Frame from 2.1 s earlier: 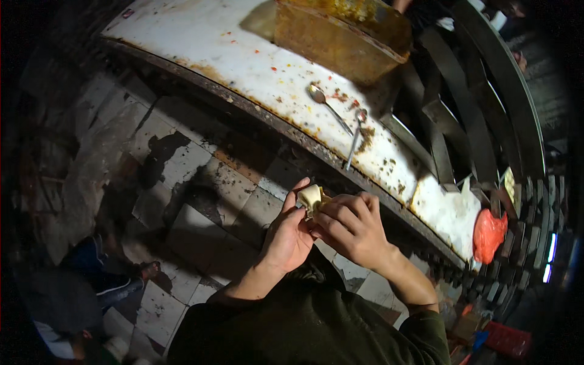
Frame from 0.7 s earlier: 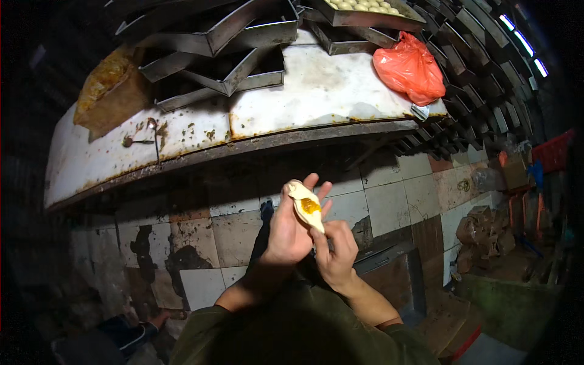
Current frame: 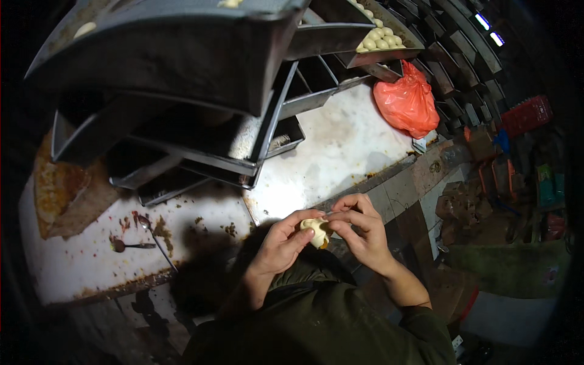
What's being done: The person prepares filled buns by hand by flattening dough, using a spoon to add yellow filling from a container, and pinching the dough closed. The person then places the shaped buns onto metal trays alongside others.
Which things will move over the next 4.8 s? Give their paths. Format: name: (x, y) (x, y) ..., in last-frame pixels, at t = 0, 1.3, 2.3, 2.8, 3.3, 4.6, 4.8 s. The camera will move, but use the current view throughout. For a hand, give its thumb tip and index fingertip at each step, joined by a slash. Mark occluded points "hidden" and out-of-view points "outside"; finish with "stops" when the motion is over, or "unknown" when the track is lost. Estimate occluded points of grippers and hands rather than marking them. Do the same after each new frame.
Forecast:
pale filled dough bun: (316, 232) (401, 222) (322, 289) (346, 233) (407, 211) (307, 307) (319, 280)
left hand: (316, 231)/(319, 201) (388, 218)/(401, 217) (308, 293)/(317, 276) (331, 223)/(334, 210) (409, 217)/(398, 191) (305, 296)/(308, 272) (307, 268)/(312, 256)
right hand: (328, 235)/(331, 222) (407, 240)/(414, 236) (344, 294)/(358, 269) (357, 256)/(367, 252) (410, 211)/(417, 203) (313, 306)/(317, 298) (332, 280)/(330, 272)

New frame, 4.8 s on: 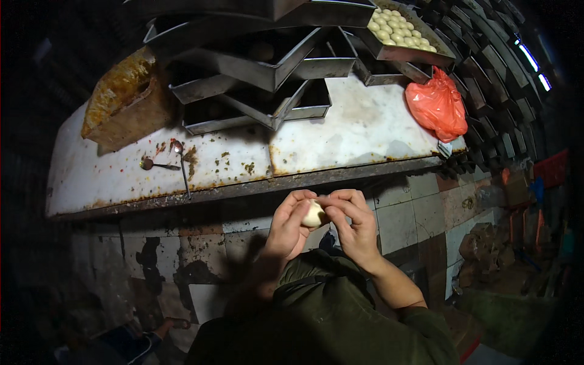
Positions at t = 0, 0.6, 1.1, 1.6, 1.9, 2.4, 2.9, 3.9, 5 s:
pale filled dough bun: (312, 214) (377, 179) (363, 129) (347, 128) (380, 146) (382, 187) (293, 221) (344, 156) (329, 121)
left hand: (303, 199)/(312, 192) (366, 153)/(363, 153) (369, 128)/(364, 119) (350, 120)/(349, 112) (382, 140)/(386, 134) (387, 177)/(391, 167) (277, 209)/(295, 207) (349, 164)/(359, 147) (333, 117)/(332, 110)
right hand: (324, 215)/(323, 204) (390, 194)/(400, 185) (374, 135)/(377, 121) (361, 127)/(361, 121) (386, 145)/(391, 136) (382, 195)/(389, 188) (296, 226)/(303, 216) (346, 169)/(355, 161) (348, 132)/(353, 119)

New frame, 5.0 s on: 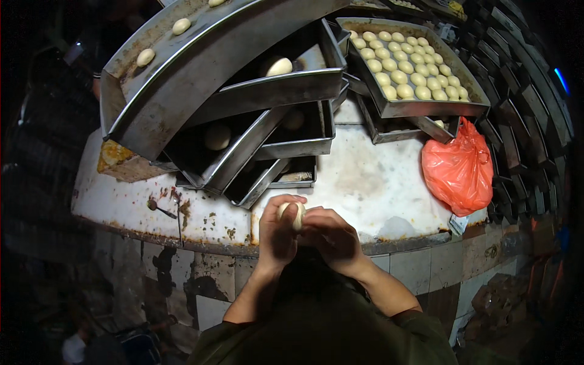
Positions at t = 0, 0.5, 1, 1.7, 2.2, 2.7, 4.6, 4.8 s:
pale filled dough bun: (292, 215) (297, 230) (93, 112) (174, 81) stops
pale filled dough bun: hidden hidden hidden hidden hidden (238, 267) (110, 176) (120, 189)
metal spoon with yellow filling residue: (161, 209) (161, 209) (161, 209) (161, 209) (161, 209) (161, 209) (131, 189) (137, 191)
left hand: (296, 212)/(298, 202) (288, 216)/(302, 215) (249, 249)/(285, 247) (281, 228)/(307, 223) (321, 231)/(335, 224) (231, 266)/(244, 258) (99, 189)/(116, 176) (113, 198)/(124, 184)
right hand: (306, 235)/(311, 224) (292, 225)/(298, 215) (84, 145)/(98, 122) outside (395, 93)/(400, 87) (244, 298)/(241, 287) (135, 193)/(129, 189) (163, 210)/(162, 203)

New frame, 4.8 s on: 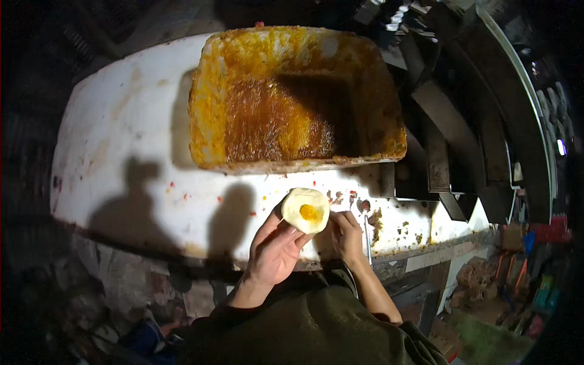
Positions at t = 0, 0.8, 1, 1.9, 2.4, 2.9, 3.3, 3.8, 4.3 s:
pale filled dough bun: (306, 210) (409, 279) (428, 282) (492, 263) (495, 250) (482, 241) (469, 246) (508, 182) (528, 117)
left hand: (293, 232)/(296, 196) (408, 277)/(404, 260) (420, 277)/(419, 264) (491, 258)/(491, 256) (493, 250)/(494, 247) (486, 248)/(484, 242) (470, 236)/(470, 236) (463, 263)/(469, 257) (485, 266)/(484, 255)
right hand: (331, 224)/(329, 213) (416, 274)/(412, 268) (426, 292)/(434, 287) (487, 267)/(492, 266) (491, 253)/(493, 252) (476, 245)/(478, 242) (475, 240)/(480, 239) unknown

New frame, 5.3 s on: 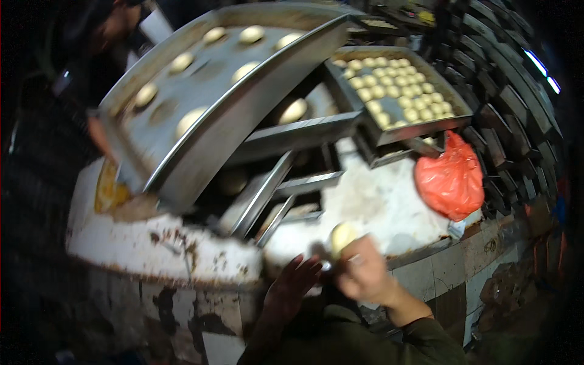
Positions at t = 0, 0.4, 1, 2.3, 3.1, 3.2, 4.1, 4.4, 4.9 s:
pale filled dough bun: (344, 238) (215, 333) (163, 273) (113, 229) (160, 298) (172, 306) (378, 331) (410, 330) (345, 314)
metal spoon with yellow filling residue: (164, 244) (164, 244) (147, 253) (160, 236) (164, 243) stops
left hand: (288, 277)/(301, 262) (206, 339)/(212, 325) (170, 277)/(164, 263) (107, 238)/(115, 222) (162, 301)/(160, 287) (174, 311)/(176, 296) (374, 325)/(382, 313) (403, 336)/(410, 300) (337, 307)/(345, 301)
right hand: (338, 275)/(341, 265) (191, 288)/(196, 287) (151, 253)/(151, 251) (156, 242)/(152, 237) (167, 314)/(161, 306) (178, 322)/(168, 313) (378, 348)/(384, 349) (413, 325)/(417, 318) (354, 326)/(371, 314)

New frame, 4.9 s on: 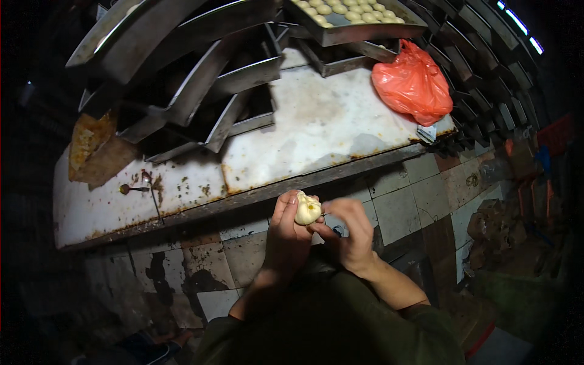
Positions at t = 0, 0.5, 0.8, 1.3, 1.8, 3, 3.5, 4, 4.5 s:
pale filled dough bun: (308, 210) (247, 222) (267, 198) (353, 154) (349, 163) (241, 192) (314, 146) (357, 138) (342, 143)
left hand: (295, 199)/(305, 194) (254, 236)/(243, 193) (264, 193)/(274, 186) (338, 147)/(350, 148) (340, 152)/(352, 147) (241, 196)/(255, 182) (312, 138)/(316, 132) (353, 134)/(360, 130) (340, 140)/(347, 138)
right hand: (320, 223)/(333, 198) (259, 236)/(262, 225) (268, 216)/(270, 207) (353, 167)/(359, 151) (352, 161)/(361, 159) (255, 200)/(253, 182) (314, 177)/(324, 162) (352, 149)/(357, 141) (338, 146)/(350, 137)

